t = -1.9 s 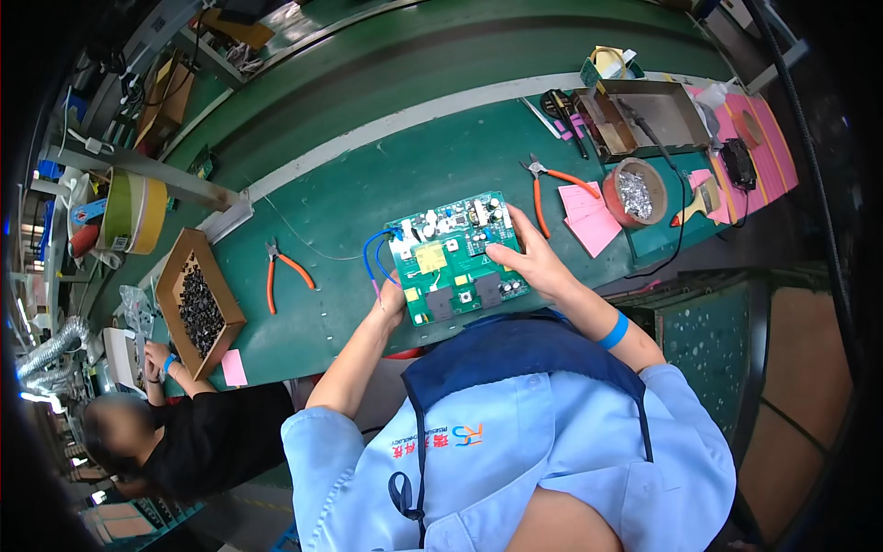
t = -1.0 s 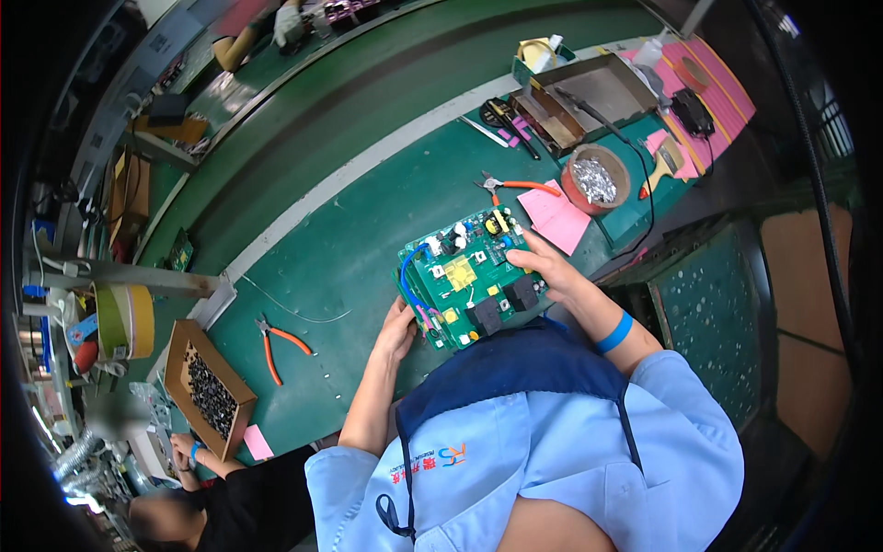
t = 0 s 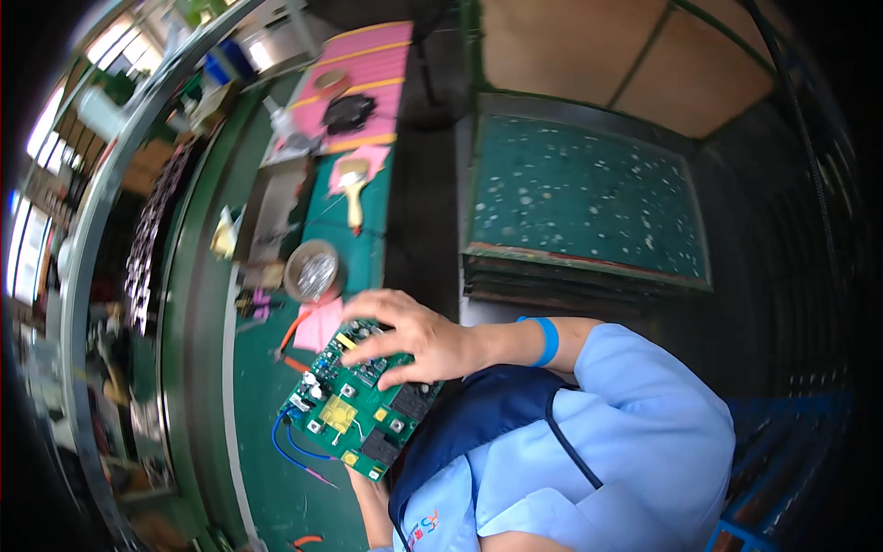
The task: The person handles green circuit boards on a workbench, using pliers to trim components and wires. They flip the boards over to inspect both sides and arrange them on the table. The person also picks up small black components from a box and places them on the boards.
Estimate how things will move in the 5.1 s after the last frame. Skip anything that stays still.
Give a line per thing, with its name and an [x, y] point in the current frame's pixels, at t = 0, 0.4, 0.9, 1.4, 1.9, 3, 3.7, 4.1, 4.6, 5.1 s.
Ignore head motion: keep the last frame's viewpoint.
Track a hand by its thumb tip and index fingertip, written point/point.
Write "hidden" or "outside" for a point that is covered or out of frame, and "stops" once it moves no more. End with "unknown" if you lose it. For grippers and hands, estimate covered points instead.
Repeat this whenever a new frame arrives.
green circuit board with blue wires: [359, 403] [499, 284] [587, 208] [588, 187] [579, 174] [506, 131] stops
green circuit board with blue wires: hidden hidden hidden hidden hidden [571, 176] [571, 176] [571, 194] [585, 140] [545, 140]
left hand: [346, 433]/[349, 420] [451, 314]/[458, 308] [543, 227]/[546, 229] [553, 201]/[553, 205] [543, 205]/[540, 192] [507, 192]/[495, 171] [495, 180]/[492, 165] [523, 170]/[519, 157] [558, 219]/[560, 195] [547, 207]/[549, 196]
right hand: [388, 388]/[353, 363] [586, 313]/[566, 255] [604, 231]/[603, 196] [599, 212]/[601, 191] [591, 213]/[593, 193] [512, 153]/[508, 138] [596, 203]/[581, 183] [589, 215]/[581, 204] [600, 152]/[599, 149] [551, 152]/[548, 151]

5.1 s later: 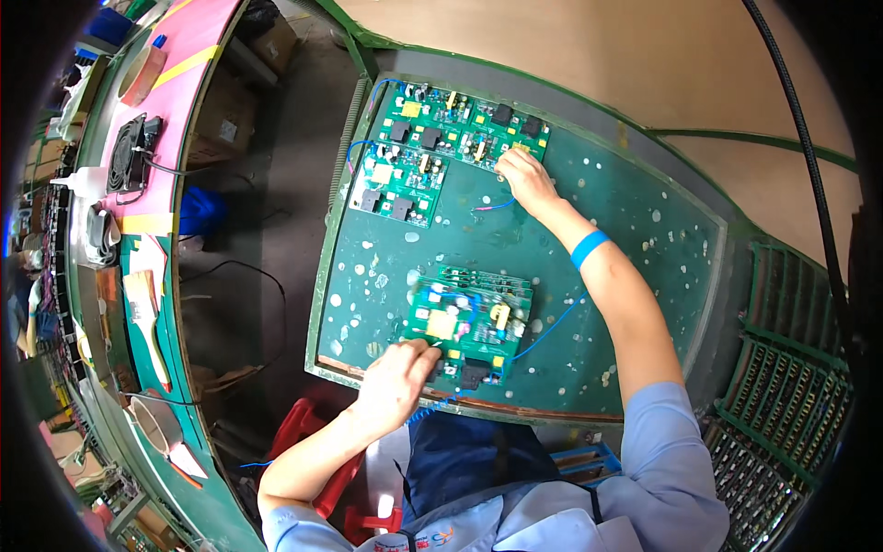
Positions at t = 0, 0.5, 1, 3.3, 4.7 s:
green circuit board with blue wires: [459, 335] [379, 261] stops
green circuit board with blue wires: hidden [477, 325] [479, 325] [581, 168] [581, 168]
green circuit board with blue wires: hidden hidden hidden [481, 315] [551, 235]
left hand: [422, 375]/[435, 350] [347, 299]/[354, 271] [336, 282]/[342, 258] [480, 163]/[485, 139] [419, 349]/[423, 317]
right hand: [506, 174]/[501, 171] [520, 318]/[512, 305] [500, 369]/[490, 340] [487, 357]/[479, 338] [551, 274]/[548, 260]

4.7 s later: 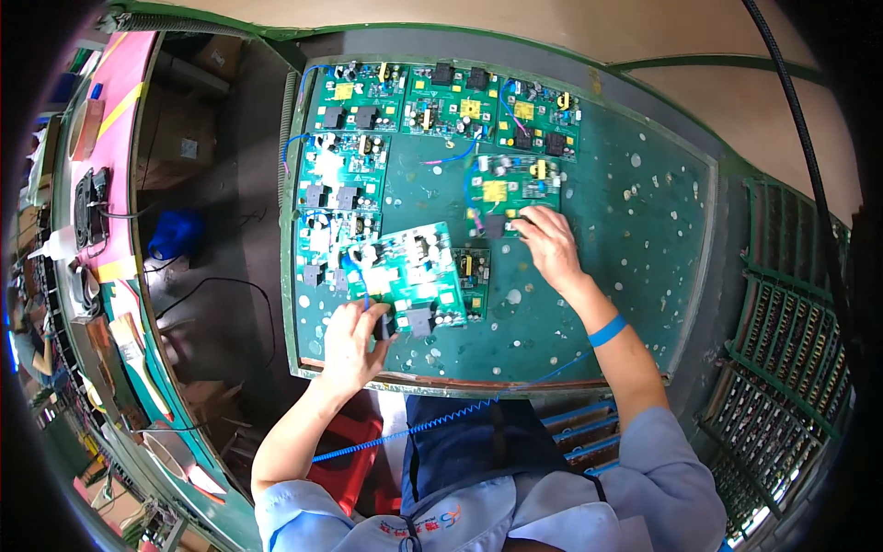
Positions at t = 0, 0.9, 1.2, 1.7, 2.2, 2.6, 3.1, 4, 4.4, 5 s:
green circuit board with blue wires: [513, 197] [432, 177] [428, 178] [428, 178] [428, 178] [428, 178] [428, 178] hidden hidden hidden
green circuit board with blue wires: [407, 283] [342, 336] [337, 327] [337, 321] [332, 320] [332, 320] [332, 320] hidden hidden hidden
green circuit board with blue wires: [464, 283] [464, 283] [464, 283] [457, 281] [499, 246] [525, 185] [519, 169] hidden hidden hidden
red plastic stool: [345, 453] [345, 453] [345, 453] [345, 453] [345, 453] [345, 453] [345, 453] [345, 453] [345, 453] [363, 474]
left hand: [389, 341]/[385, 310] [327, 374]/[330, 352] [321, 363]/[322, 340] [321, 353]/[320, 330] [325, 368]/[294, 335] [323, 363]/[289, 343] [335, 352]/[303, 332] [254, 516]/[254, 513] [352, 497]/[351, 494] [335, 475]/[333, 481]
right hand: [522, 238]/[515, 224] [445, 221]/[433, 201] [447, 276]/[441, 247] [467, 325]/[453, 305] [506, 293]/[501, 268] [537, 230]/[533, 205] [542, 225]/[535, 192] [267, 505]/[258, 502] [259, 483]/[238, 485] [259, 483]/[235, 484]

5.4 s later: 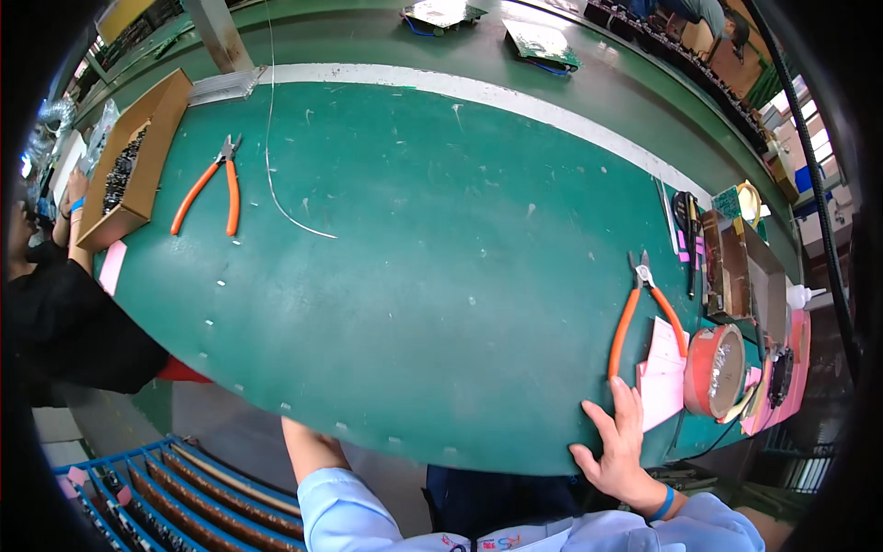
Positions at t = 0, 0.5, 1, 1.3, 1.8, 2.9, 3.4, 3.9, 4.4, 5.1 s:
green circuit board with blue wires: [541, 44] [541, 44] [541, 44] [541, 44] [571, 72] [539, 208] [586, 196] [504, 206] [451, 258] [441, 242]
green circuit board with blue wires: [443, 14] [443, 14] [443, 14] [443, 14] [443, 14] [490, 26] [460, 10] [370, 116] [362, 110] [362, 110]
red plastic stool: [419, 490] [370, 466] [206, 381] stops
left hand: [302, 354]/[286, 338] [355, 440]/[336, 422] [518, 89]/[515, 98] [522, 63]/[519, 67] [513, 64]/[518, 58] [490, 33]/[491, 41] [445, 5]/[451, 6] [326, 102]/[339, 97] [412, 215]/[439, 212] [398, 244]/[420, 222]
right hand: [573, 450]/[587, 407] [555, 440]/[574, 396] [549, 445]/[569, 405] [556, 444]/[576, 405] [576, 401]/[615, 360] [599, 276]/[582, 250] [624, 267]/[607, 246] [606, 241]/[574, 216] [556, 239]/[524, 227] [527, 203]/[516, 189]

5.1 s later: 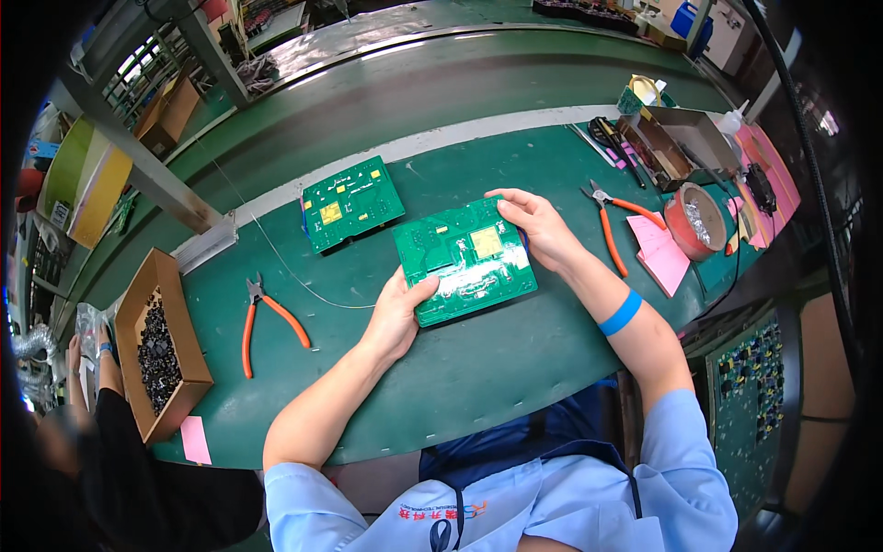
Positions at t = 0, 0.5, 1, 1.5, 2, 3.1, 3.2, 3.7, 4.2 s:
left hand: [440, 277]/[441, 256] [435, 279]/[438, 254] [433, 280]/[436, 256] [427, 279]/[434, 253] [420, 269]/[435, 253] unknown
right hand: [500, 203]/[486, 198] [510, 201]/[487, 204] [509, 202]/[488, 204] [509, 203]/[487, 205] [506, 205]/[486, 207] [501, 202]/[481, 205] [500, 202]/[481, 205] [502, 205]/[485, 203] [519, 202]/[500, 202]

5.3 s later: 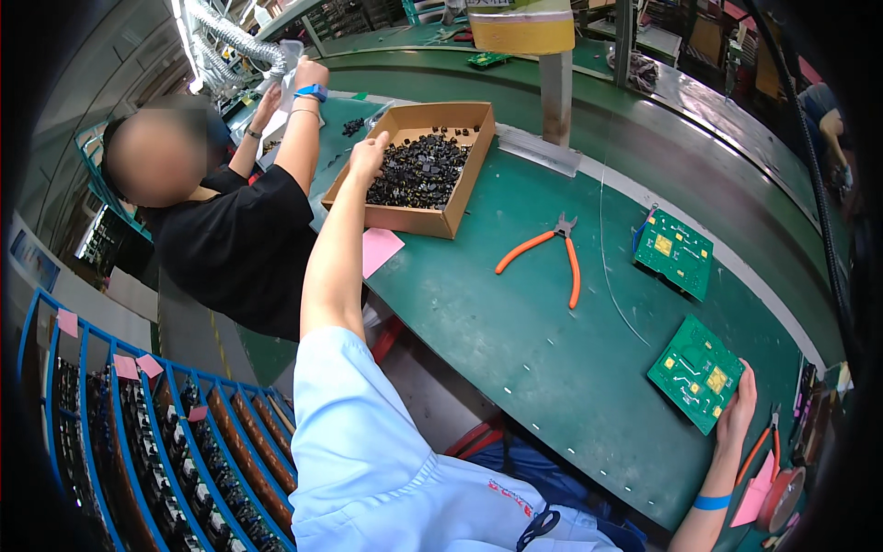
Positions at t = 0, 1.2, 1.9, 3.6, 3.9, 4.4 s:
green circuit board with blue wires: [697, 374] [697, 395] [702, 412] [650, 402] stops
left hand: [389, 138]/[385, 146] [716, 382]/[699, 375] [675, 431]/[687, 408] [436, 192]/[429, 177] [423, 183]/[417, 168] [395, 180]/[386, 174]
right hand: [747, 371]/[739, 359] [753, 411]/[754, 376] [745, 430]/[745, 382] [694, 399]/[700, 380] [703, 395]/[706, 379] [700, 395]/[702, 379]

